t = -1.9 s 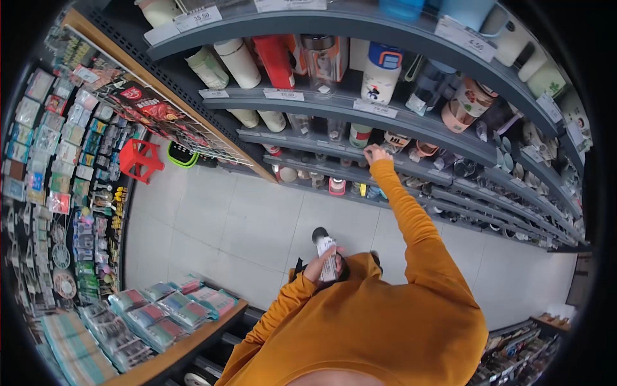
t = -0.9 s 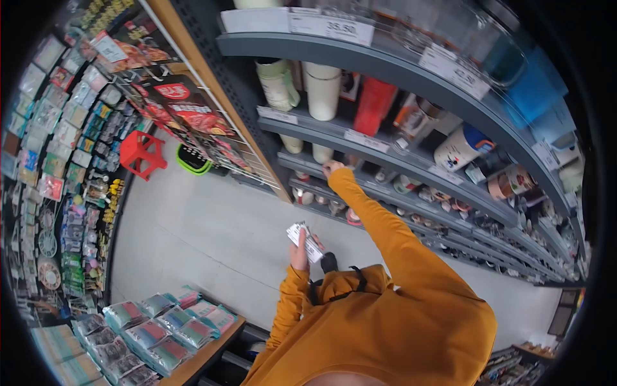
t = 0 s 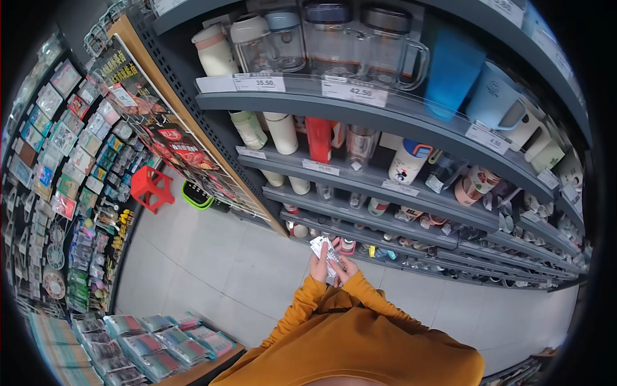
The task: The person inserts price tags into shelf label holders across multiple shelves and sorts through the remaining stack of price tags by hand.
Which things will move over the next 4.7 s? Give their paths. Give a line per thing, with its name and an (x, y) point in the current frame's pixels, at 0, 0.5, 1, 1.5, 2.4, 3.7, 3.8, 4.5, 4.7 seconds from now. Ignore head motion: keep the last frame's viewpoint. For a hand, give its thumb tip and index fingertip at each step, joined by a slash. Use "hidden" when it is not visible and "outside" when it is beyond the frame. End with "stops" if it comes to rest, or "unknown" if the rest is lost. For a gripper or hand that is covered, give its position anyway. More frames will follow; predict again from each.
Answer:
stack of white price tags: (325, 254) (341, 286) (363, 337) (325, 298) (243, 282) (266, 262) (276, 261) (346, 317) (345, 310)
white 42.50 price tag: (354, 92) (354, 92) (346, 89) (325, 268) hidden hidden hidden hidden hidden
white printed price tag: (321, 167) (321, 167) (321, 167) (321, 167) (321, 167) (319, 180) (299, 231) hidden hidden
left hand: (324, 244)/(329, 238) (337, 274)/(331, 264) (373, 327)/(378, 320) (319, 285)/(320, 275) (247, 273)/(256, 268) (266, 245)/(278, 249) (272, 245)/(285, 249) (355, 304)/(357, 301) (351, 296)/(353, 294)
right hand: (331, 262)/(331, 261) (391, 237)/(390, 231) (376, 86)/(378, 83) (346, 276)/(347, 275) (274, 197)/(280, 190) (322, 191)/(324, 192) (304, 240)/(307, 243) (403, 229)/(407, 225) (406, 226)/(409, 224)

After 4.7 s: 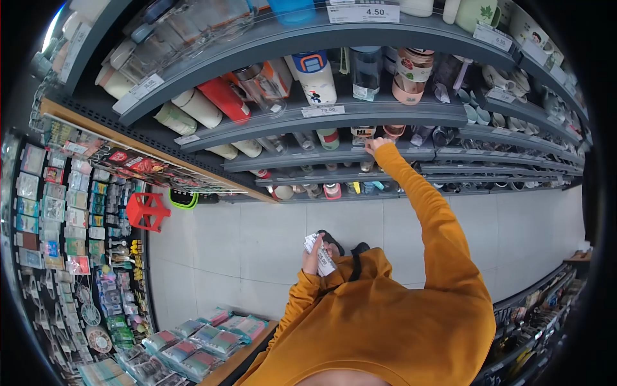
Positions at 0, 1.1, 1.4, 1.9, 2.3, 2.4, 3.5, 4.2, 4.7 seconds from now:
stack of white price tags: (320, 254) (316, 228) (305, 206) (371, 199) (439, 238) (460, 256) (495, 199) (527, 192) (543, 199)
left hand: (319, 237)/(324, 234) (321, 220)/(332, 227) (304, 195)/(318, 196) (374, 189)/(385, 185) (447, 224)/(444, 211) (470, 243)/(468, 229) (503, 187)/(500, 182) (531, 179)/(530, 180) (543, 186)/(541, 184)
right hand: (365, 149)/(368, 147) (332, 109)/(336, 105) (341, 120)/(341, 121) (376, 211)/(373, 218) (499, 175)/(494, 179) (530, 119)/(529, 112) (540, 176)/(539, 170) (565, 119)/(564, 117) (545, 199)/(542, 198)

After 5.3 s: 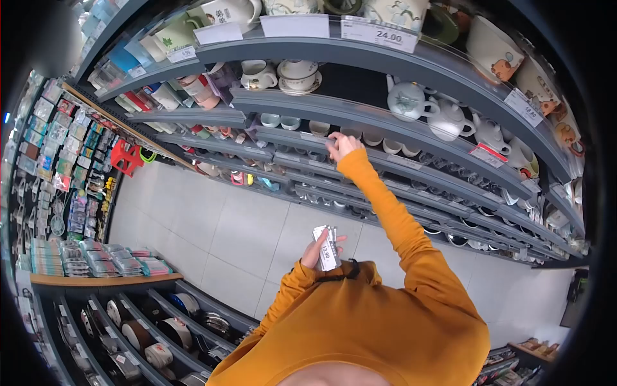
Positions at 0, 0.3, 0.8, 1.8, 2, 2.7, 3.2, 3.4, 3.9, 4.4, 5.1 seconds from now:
stack of white price tags: (327, 248) (305, 221) (321, 210) (435, 308) (451, 311) (467, 295) (482, 296) (487, 295) (497, 266) (500, 270) (492, 280)
white printed price tag: hidden hidden hidden (559, 191) (559, 191) (559, 191) (559, 191) (559, 191) (559, 217) hidden hidden
left hand: (324, 229)/(336, 231) (303, 204)/(315, 201) (323, 192)/(335, 199) (444, 309)/(446, 307) (461, 310)/(461, 306) (475, 289)/(479, 287) (492, 292)/(490, 285) (495, 291)/(492, 289) (503, 256)/(501, 259) (502, 261)/(503, 258) (498, 271)/(494, 267)
right hand: (328, 143)/(332, 139) (337, 152)/(338, 152) (326, 219)/(328, 227) (536, 200)/(542, 193) (539, 195)/(541, 189) (475, 296)/(474, 292) (553, 258)/(554, 252) (569, 213)/(573, 203) (566, 230)/(563, 228) (507, 278)/(501, 275) (532, 221)/(531, 219)

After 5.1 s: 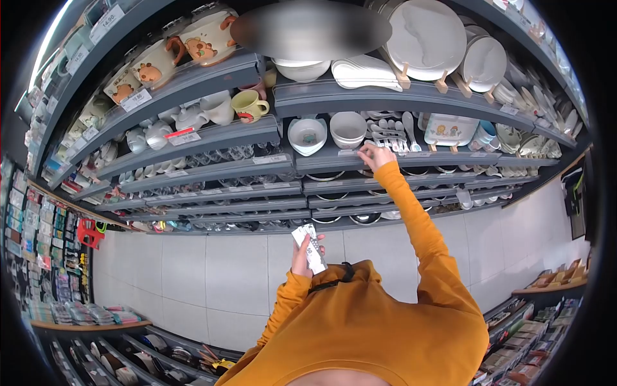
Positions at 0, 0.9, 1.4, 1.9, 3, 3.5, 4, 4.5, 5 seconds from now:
stack of white price tags: (309, 248) (368, 264) (432, 280) (468, 255) (495, 184) (530, 207) (544, 197) (540, 183) (552, 200)
small white price tag: (414, 154) (414, 154) (435, 170) hidden hidden hidden hidden hidden hidden
white 8.80 price tag: (509, 110) (509, 110) (509, 110) (509, 110) (508, 174) hidden hidden hidden hidden
left hand: (307, 235)/(311, 232) (376, 253)/(380, 245) (440, 267)/(439, 257) (469, 241)/(470, 245) (488, 171)/(487, 173) (534, 202)/(530, 201) (543, 191)/(545, 192) (541, 176)/(540, 179) (555, 195)/(552, 197)
right hand: (359, 154)/(363, 152) (425, 159)/(429, 149) (445, 175)/(445, 175) (484, 250)/(479, 252) (506, 188)/(506, 194) (563, 140)/(563, 137) (566, 133)/(565, 131) (553, 177)/(550, 179) (561, 167)/(561, 167)

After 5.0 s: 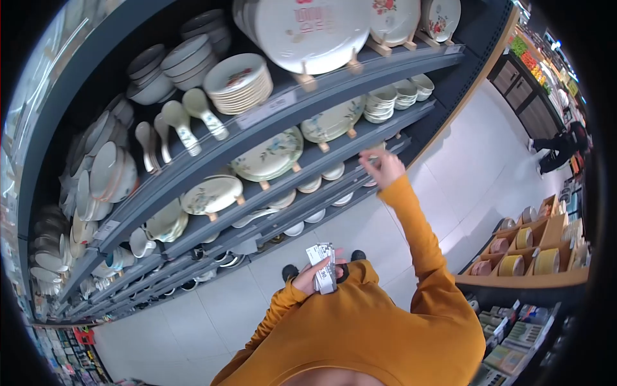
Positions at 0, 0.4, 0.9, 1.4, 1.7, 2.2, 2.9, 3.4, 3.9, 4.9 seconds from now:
stack of white price tags: (323, 267) (379, 253) (371, 222) (385, 193) (421, 194) (453, 145) (451, 166) (442, 185) (448, 237) (359, 349)
small white price tag: (452, 49) (452, 49) (452, 49) (452, 49) (449, 50) (444, 125) hidden hidden hidden hidden
white 5.00 price tag: hidden hidden hidden hidden hidden hidden (428, 105) (446, 188) hidden hidden
white 4.90 price tag: (266, 109) (266, 109) (266, 109) (266, 109) (266, 109) (266, 109) (266, 109) (266, 109) (266, 109) (282, 125)
left hand: (328, 257)/(338, 251) (386, 241)/(393, 238) (371, 206)/(377, 204) (391, 182)/(393, 180) (428, 183)/(430, 189) (449, 137)/(453, 136) (449, 155)/(445, 156) (428, 183)/(432, 178) (434, 233)/(437, 227) (342, 343)/(358, 337)
right hand: (363, 162)/(367, 158) (393, 125)/(393, 119) (399, 120)/(400, 119) (432, 126)/(431, 125) (459, 49)/(457, 43) (457, 121)/(455, 122) (433, 101)/(432, 101) (445, 179)/(448, 183) (447, 234)/(431, 234) (306, 130)/(303, 120)

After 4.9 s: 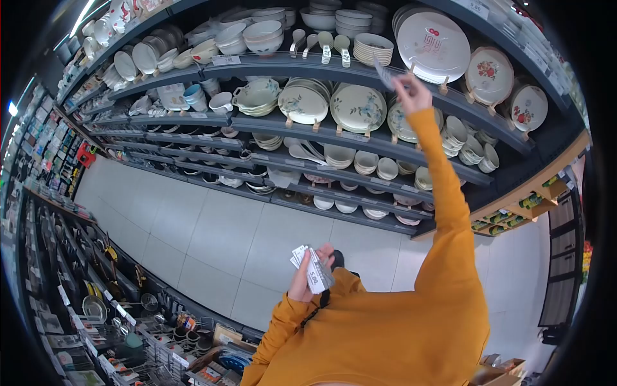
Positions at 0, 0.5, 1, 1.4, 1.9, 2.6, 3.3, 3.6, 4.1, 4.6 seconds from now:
stack of white price tags: (312, 268) (288, 208) (266, 195) (235, 192) (174, 214) (146, 177) (125, 173) (111, 176) (93, 182) (88, 160)
left hand: (306, 250)/(321, 256) (281, 193)/(297, 194) (268, 182)/(266, 175) (234, 176)/(239, 173) (174, 206)/(188, 206) (141, 174)/(149, 172) (125, 169)/(131, 169) (116, 174)/(119, 173) (93, 177)/(98, 176) (87, 155)/(92, 155)
right hand: (394, 82)/(396, 80) (330, 166)/(330, 165) (343, 125)/(346, 124) (239, 187)/(244, 187) (191, 129)/(194, 124) (155, 173)/(158, 175) (121, 168)/(123, 170) (106, 169)/(107, 172) (95, 143)/(97, 142) (105, 119)/(106, 117)

